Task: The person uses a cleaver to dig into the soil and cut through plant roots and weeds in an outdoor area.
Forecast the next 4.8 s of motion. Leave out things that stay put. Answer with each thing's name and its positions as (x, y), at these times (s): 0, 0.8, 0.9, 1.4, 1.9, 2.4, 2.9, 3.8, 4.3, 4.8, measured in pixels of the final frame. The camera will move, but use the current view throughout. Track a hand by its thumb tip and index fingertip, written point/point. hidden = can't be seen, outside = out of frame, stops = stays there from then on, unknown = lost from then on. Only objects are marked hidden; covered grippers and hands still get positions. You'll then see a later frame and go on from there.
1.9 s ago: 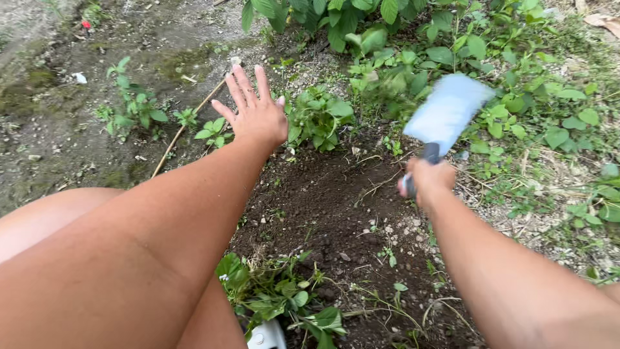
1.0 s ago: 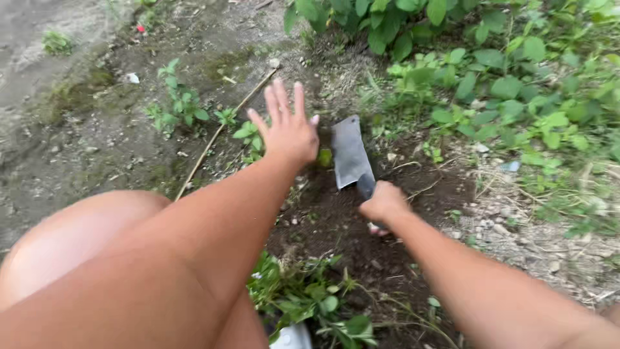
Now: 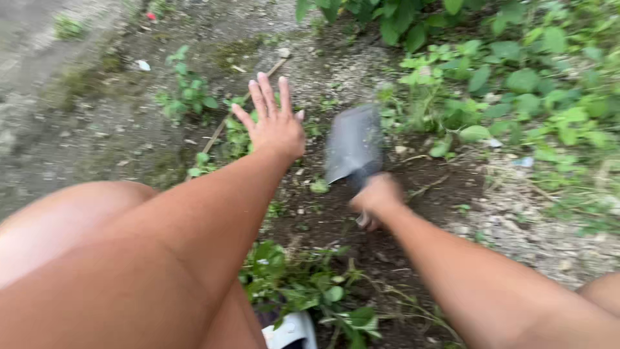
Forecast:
steel cleaver with black handle: (355, 151) (479, 149) (498, 146) (409, 147) (431, 140) (560, 112) (534, 125) (339, 181) (511, 168) (544, 193)
left hand: (301, 112)/(281, 77) (367, 114)/(353, 74) (374, 113)/(362, 73) (390, 111)/(376, 71) (387, 112)/(376, 70) (382, 110)/(367, 71) (378, 107)/(364, 69) (378, 104)/(363, 65) (412, 116)/(402, 73) (474, 96)/(481, 44)
right hand: (356, 206)/(367, 209) (454, 195)/(461, 201) (472, 190)/(480, 192) (412, 197)/(419, 195) (418, 181)/(426, 185) (465, 158)/(482, 157) (460, 168)/(466, 172) (375, 215)/(375, 201) (464, 203)/(467, 208) (499, 218)/(500, 221)

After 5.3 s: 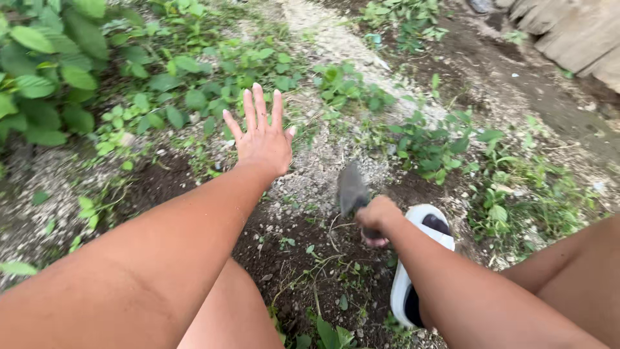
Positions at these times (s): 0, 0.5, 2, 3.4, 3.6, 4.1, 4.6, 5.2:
steel cleaver with black handle: (353, 192) (367, 199) (404, 136) (347, 144) (359, 130) (291, 176) (313, 164) (298, 155)
left hand: (292, 130)/(275, 92) (286, 139)/(264, 105) (329, 99)/(303, 71) (321, 105)/(304, 70) (306, 107)/(285, 76) (301, 109)/(280, 77) (289, 112)/(266, 81) (275, 122)/(249, 92)
right hand: (355, 213)/(362, 221) (382, 218)/(391, 217) (421, 138)/(424, 140) (347, 190)/(353, 182) (365, 177)/(371, 169) (324, 200)/(316, 181) (324, 207)/(327, 196) (322, 198)/(322, 194)

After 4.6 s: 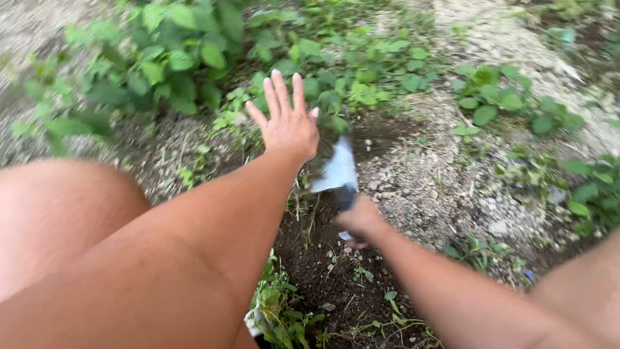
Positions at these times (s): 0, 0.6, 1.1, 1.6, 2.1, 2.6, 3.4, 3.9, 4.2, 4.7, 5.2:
steel cleaver with black handle: (338, 173) (325, 159) (357, 122) (352, 121) (350, 117) (378, 92) (391, 102) (394, 101) (411, 56) (460, 49) (430, 64)
left hand: (314, 111)/(293, 74) (296, 120)/(272, 85) (290, 109)/(264, 74) (285, 80)/(266, 41) (281, 58)/(264, 18) (313, 52)/(288, 13) (328, 46)/(300, 12) (319, 53)/(294, 17) (295, 63)/(272, 26) (293, 68)/(270, 35) (282, 78)/(257, 45)
right hand: (339, 225)/(348, 212) (340, 214)/(345, 208) (373, 165)/(383, 159) (355, 142)/(372, 154) (356, 138)/(370, 143) (395, 95)/(397, 86) (415, 106)/(417, 99) (419, 126)/(433, 128) (395, 109)/(405, 114) (411, 96)/(421, 99) (383, 122)/(389, 120)

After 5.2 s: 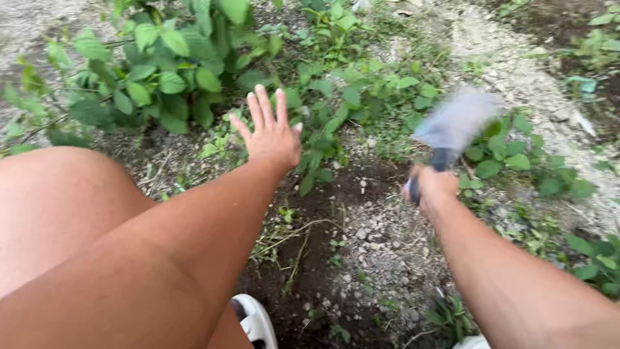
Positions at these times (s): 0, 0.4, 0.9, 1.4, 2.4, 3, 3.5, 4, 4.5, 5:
steel cleaver with black handle: (454, 128) (331, 158) (276, 202) (374, 127) (300, 154) (278, 189) (419, 144) (525, 170) (409, 144) (413, 151)
left hand: (299, 124)/(277, 89) (285, 127)/(261, 89) (275, 140)/(251, 104) (220, 155)/(185, 115) (234, 146)/(202, 113) (270, 131)/(246, 95) (330, 126)/(313, 89) (353, 124)/(339, 86) (339, 127)/(326, 90) (342, 126)/(327, 90)
right hand: (398, 179)/(404, 176) (352, 213)/(356, 206) (310, 221)/(303, 207) (338, 174)/(342, 181) (319, 200)/(322, 190) (315, 217)/(317, 203) (411, 188)/(419, 191) (454, 181)/(457, 190) (405, 196)/(412, 192) (417, 206)/(425, 203)

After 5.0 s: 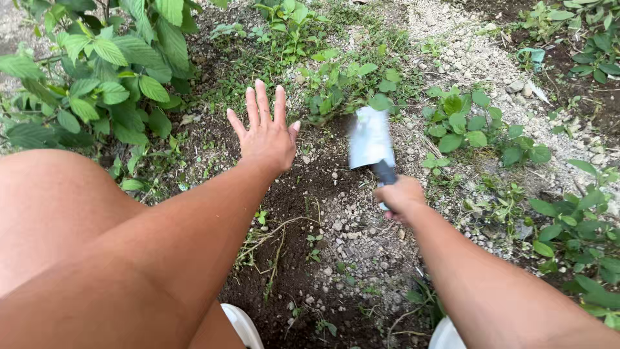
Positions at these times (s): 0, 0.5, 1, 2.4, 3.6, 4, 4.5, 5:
steel cleaver with black handle: (372, 143) (340, 155) (381, 144) (384, 161) (465, 237) (534, 257) (497, 245) (474, 235)
left hand: (296, 124)/(277, 86) (297, 132)/(278, 92) (304, 129)/(286, 92) (334, 120)/(326, 80) (443, 179)/(451, 138) (462, 179)/(473, 139) (457, 180)/(471, 142) (455, 185)/(467, 146)
right hand: (379, 198)/(387, 195) (363, 210)/(369, 205) (384, 196)/(392, 186) (377, 208)/(386, 213) (480, 305)/(496, 297) (504, 293)/(505, 294) (483, 280)/(488, 282) (434, 266)/(440, 270)

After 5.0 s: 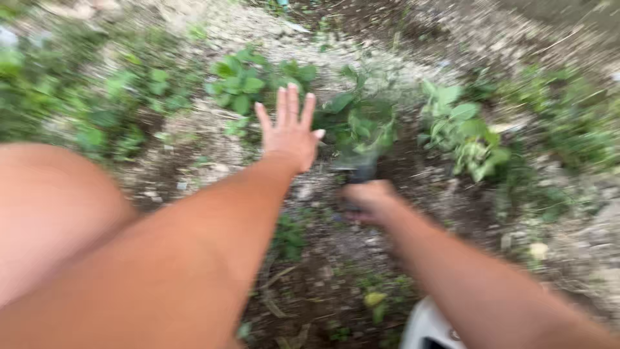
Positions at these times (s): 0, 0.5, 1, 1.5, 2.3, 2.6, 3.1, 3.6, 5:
steel cleaver with black handle: (356, 161) (344, 162) (328, 161) (381, 151) (303, 134) (255, 139) (198, 139) (226, 80) (175, 162)
left hand: (319, 131)/(309, 94) (316, 122)/(306, 86) (314, 120)/(302, 84) (308, 125)/(299, 85) (221, 125)/(193, 87) (139, 156)/(102, 120) (66, 161)/(14, 126) (77, 143)/(17, 117) (103, 163)/(44, 143)
right hand: (344, 203)/(350, 203) (326, 199)/(331, 204) (319, 200)/(322, 205) (354, 181)/(360, 185) (302, 164)/(307, 165) (261, 174)/(264, 175) (209, 174)/(216, 177) (226, 120)/(237, 122) (229, 196)/(231, 191)

